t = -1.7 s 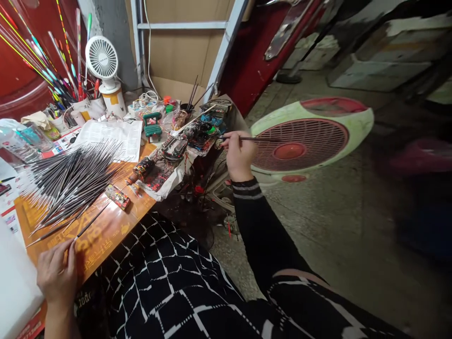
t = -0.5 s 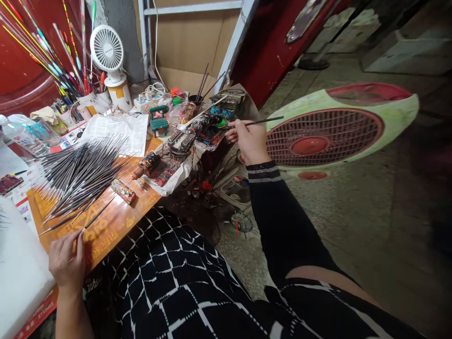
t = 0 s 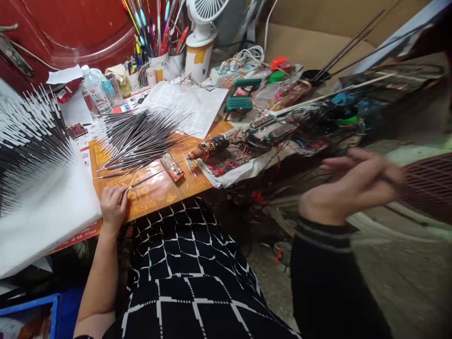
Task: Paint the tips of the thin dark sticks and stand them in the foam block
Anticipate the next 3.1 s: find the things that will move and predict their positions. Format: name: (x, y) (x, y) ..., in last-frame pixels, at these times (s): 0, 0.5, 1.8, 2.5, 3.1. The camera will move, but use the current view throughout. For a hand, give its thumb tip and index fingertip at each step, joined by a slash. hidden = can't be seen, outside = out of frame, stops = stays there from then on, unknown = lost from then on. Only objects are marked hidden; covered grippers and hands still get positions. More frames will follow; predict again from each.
thin dark paintbrush: (378, 173) (190, 209) (183, 204) stops
right hand: (380, 162)/(345, 154) (183, 204)/(177, 196) (176, 199)/(171, 188) stops

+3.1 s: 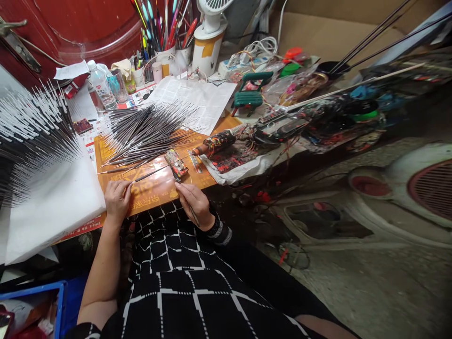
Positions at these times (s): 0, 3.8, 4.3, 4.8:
thin dark paintbrush: (186, 200) (200, 218) (205, 215) (209, 213)
left hand: (131, 185)/(132, 184) outside outside outside
right hand: (180, 195)/(176, 184) (194, 211)/(181, 203) unknown

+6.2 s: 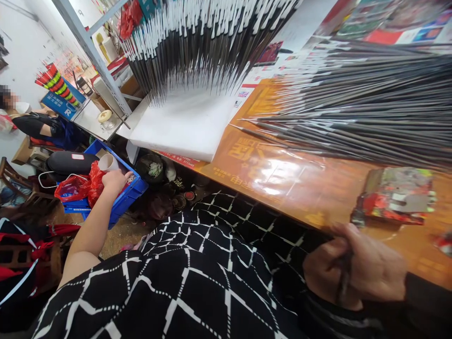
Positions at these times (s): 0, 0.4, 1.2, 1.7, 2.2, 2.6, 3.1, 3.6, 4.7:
thin dark paintbrush: (347, 261) (347, 253) (376, 246) outside outside outside (418, 245) (367, 228) (331, 214)
thin dark stick: hidden hidden hidden (352, 146) (347, 146) (325, 142) (327, 147) stops
small paint-stained block: (399, 195) (399, 195) (399, 195) (399, 195) (412, 165) (413, 167) (399, 178) stops
left hand: (133, 170)/(120, 175) (140, 161)/(134, 164) (276, 122)/(276, 126) (335, 149)/(348, 148) (305, 145)/(327, 136) (269, 139)/(283, 133) (277, 140)/(281, 139) stops
right hand: (325, 241)/(338, 228) (330, 238)/(339, 224) (359, 230)/(383, 213) outside (451, 196)/outside outside (396, 221)/outside (354, 213)/(375, 194) (316, 207)/(343, 192)

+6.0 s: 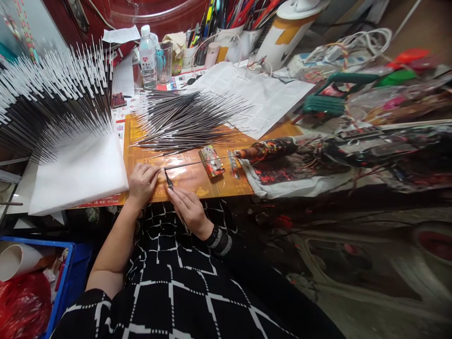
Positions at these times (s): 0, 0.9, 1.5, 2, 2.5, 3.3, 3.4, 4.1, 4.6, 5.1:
thin dark paintbrush: (177, 200) (179, 207) (180, 214) (179, 210) (185, 205) (236, 194) (240, 195) (244, 184) (232, 162) (236, 165)
thin dark stick: (182, 166) (114, 140) (45, 102) (56, 112) hidden hidden hidden hidden hidden hidden
thin dark stick: hidden hidden hidden hidden hidden (166, 151) (168, 150) (178, 158) stops
left hand: (159, 171)/(161, 170) (86, 132)/(94, 134) (39, 80)/(34, 80) (47, 86)/(47, 96) (159, 159)/(163, 155) (151, 157)/(151, 153) (154, 160)/(152, 155) (162, 164)/(162, 162) (163, 164)/(165, 159) (157, 166)/(158, 163)
right hand: (174, 202)/(169, 190) (175, 208)/(170, 202) (176, 209)/(170, 204) (176, 208)/(170, 204) (184, 205)/(180, 196) (225, 190)/(233, 177) (229, 187)/(237, 173) (237, 179)/(237, 162) (227, 167)/(232, 146) (229, 167)/(235, 145)

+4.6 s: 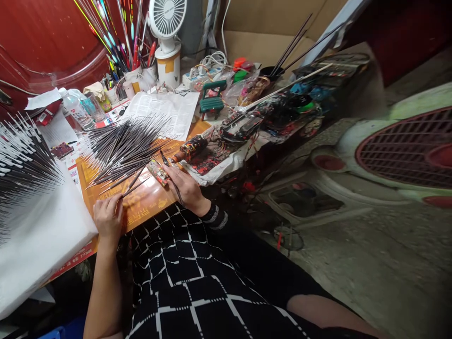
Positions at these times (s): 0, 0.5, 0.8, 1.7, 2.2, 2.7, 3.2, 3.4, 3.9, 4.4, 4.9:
thin dark paintbrush: (171, 177) (174, 178) (180, 200) (173, 207) (174, 208) (173, 208) (174, 207) (168, 214) (146, 227) stops
right hand: (170, 182)/(164, 165) (171, 181)/(165, 164) (174, 196)/(169, 185) (169, 205)/(160, 196) (170, 205)/(161, 198) (169, 205)/(160, 197) (170, 205)/(161, 197) (165, 214)/(157, 206) (148, 229)/(135, 224) stops

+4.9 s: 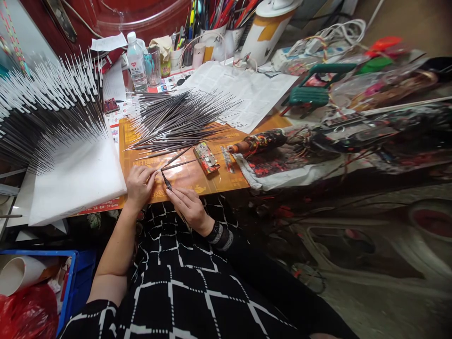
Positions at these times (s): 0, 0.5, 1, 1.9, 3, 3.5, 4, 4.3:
thin dark paintbrush: (174, 200) (176, 203) (178, 210) (177, 210) outside outside outside outside
thin dark stick: (178, 165) (176, 167) (46, 137) (22, 132) hidden hidden hidden hidden
left hand: (157, 171)/(158, 172) (154, 173)/(155, 174) outside/(11, 122) outside/(1, 108) (141, 162)/(144, 152) (147, 162)/(149, 151) (146, 162)/(148, 154) (149, 161)/(150, 157)
right hand: (175, 202)/(166, 191) (176, 206)/(168, 198) (176, 209)/(170, 204) (175, 208)/(167, 205) outside outside outside outside

